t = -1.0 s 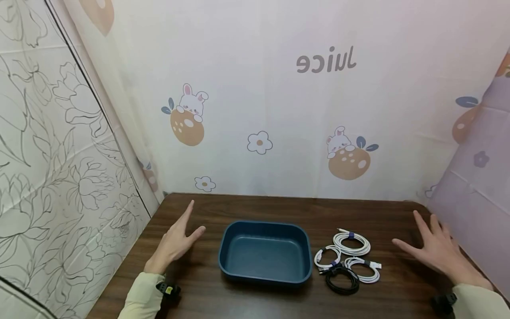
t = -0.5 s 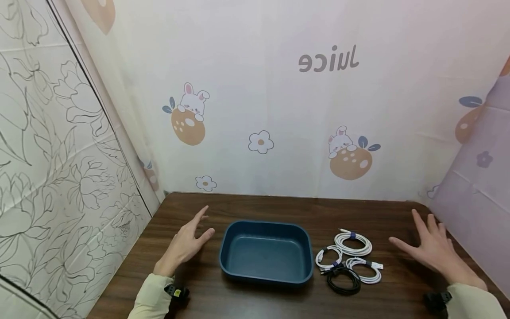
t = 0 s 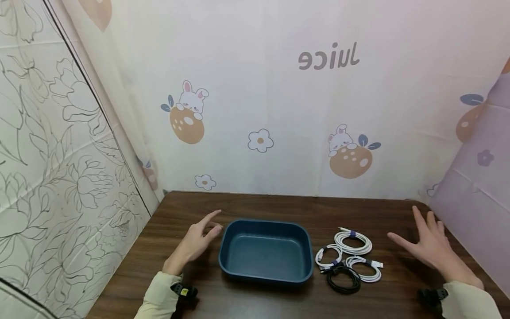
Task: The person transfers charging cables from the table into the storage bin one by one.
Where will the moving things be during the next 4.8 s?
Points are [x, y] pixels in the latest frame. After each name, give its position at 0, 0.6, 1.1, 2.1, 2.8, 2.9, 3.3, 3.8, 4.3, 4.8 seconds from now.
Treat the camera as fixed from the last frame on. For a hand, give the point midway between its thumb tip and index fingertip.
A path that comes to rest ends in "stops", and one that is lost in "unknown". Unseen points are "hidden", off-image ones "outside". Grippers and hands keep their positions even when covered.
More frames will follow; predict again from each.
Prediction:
left hand: [228, 220] [241, 233] [244, 240] unknown
right hand: [416, 219] [416, 220] [417, 219] [419, 219] [415, 218] [412, 218] [404, 223] [398, 225] [390, 230] [386, 231]

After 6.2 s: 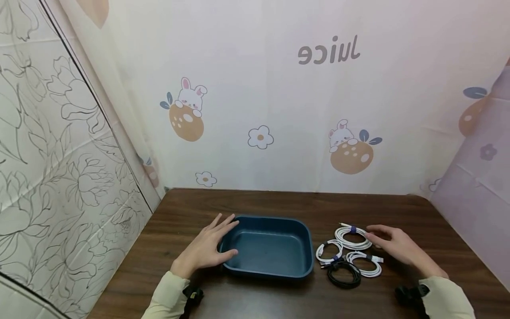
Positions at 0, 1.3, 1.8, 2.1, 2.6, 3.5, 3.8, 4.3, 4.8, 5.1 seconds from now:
large white coiled cable with blue strap: [353, 237] [353, 237] [355, 239] [356, 240] [356, 239] [356, 230] [356, 227] [353, 220] [346, 218] [343, 216]
right hand: [376, 233] [373, 237] [374, 235] [374, 235] [376, 236] [376, 226] [376, 223] [373, 215] [366, 212] [361, 210]

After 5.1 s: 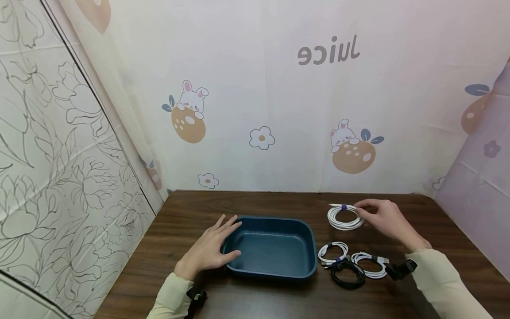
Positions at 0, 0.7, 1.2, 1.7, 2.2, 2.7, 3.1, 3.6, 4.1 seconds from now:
large white coiled cable with blue strap: [346, 216] [333, 215] [323, 215] [309, 214] [301, 218] [292, 217] [282, 220] [275, 223] [269, 227]
right hand: [364, 210] [351, 206] [339, 205] [325, 204] [316, 207] [306, 207] [296, 208] [287, 211] [280, 215]

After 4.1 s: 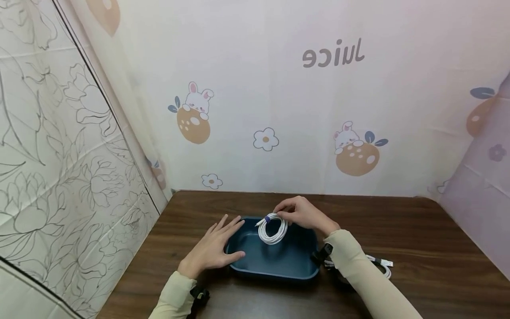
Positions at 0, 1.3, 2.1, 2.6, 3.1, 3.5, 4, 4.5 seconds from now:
large white coiled cable with blue strap: [273, 228] [263, 249] [261, 258] stops
right hand: [283, 216] [269, 233] [264, 244] [265, 246] [266, 247] [268, 244] [272, 234] [283, 224]

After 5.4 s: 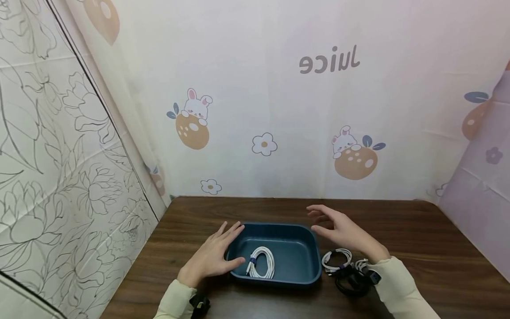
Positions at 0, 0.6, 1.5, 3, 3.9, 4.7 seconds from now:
right hand: [317, 219] [347, 222] [371, 235] [356, 248] [350, 257] [352, 253]

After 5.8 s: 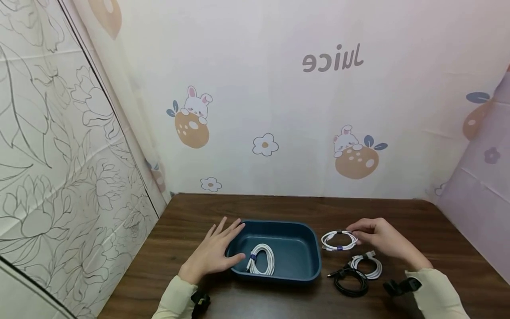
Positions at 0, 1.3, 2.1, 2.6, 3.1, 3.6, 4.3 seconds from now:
small white coiled cable with blue and black ties: [339, 240] [332, 225] [317, 226] [308, 227] [299, 229] [287, 228] [274, 230]
right hand: [359, 234] [352, 218] [337, 218] [327, 219] [319, 219] [305, 219] [292, 220]

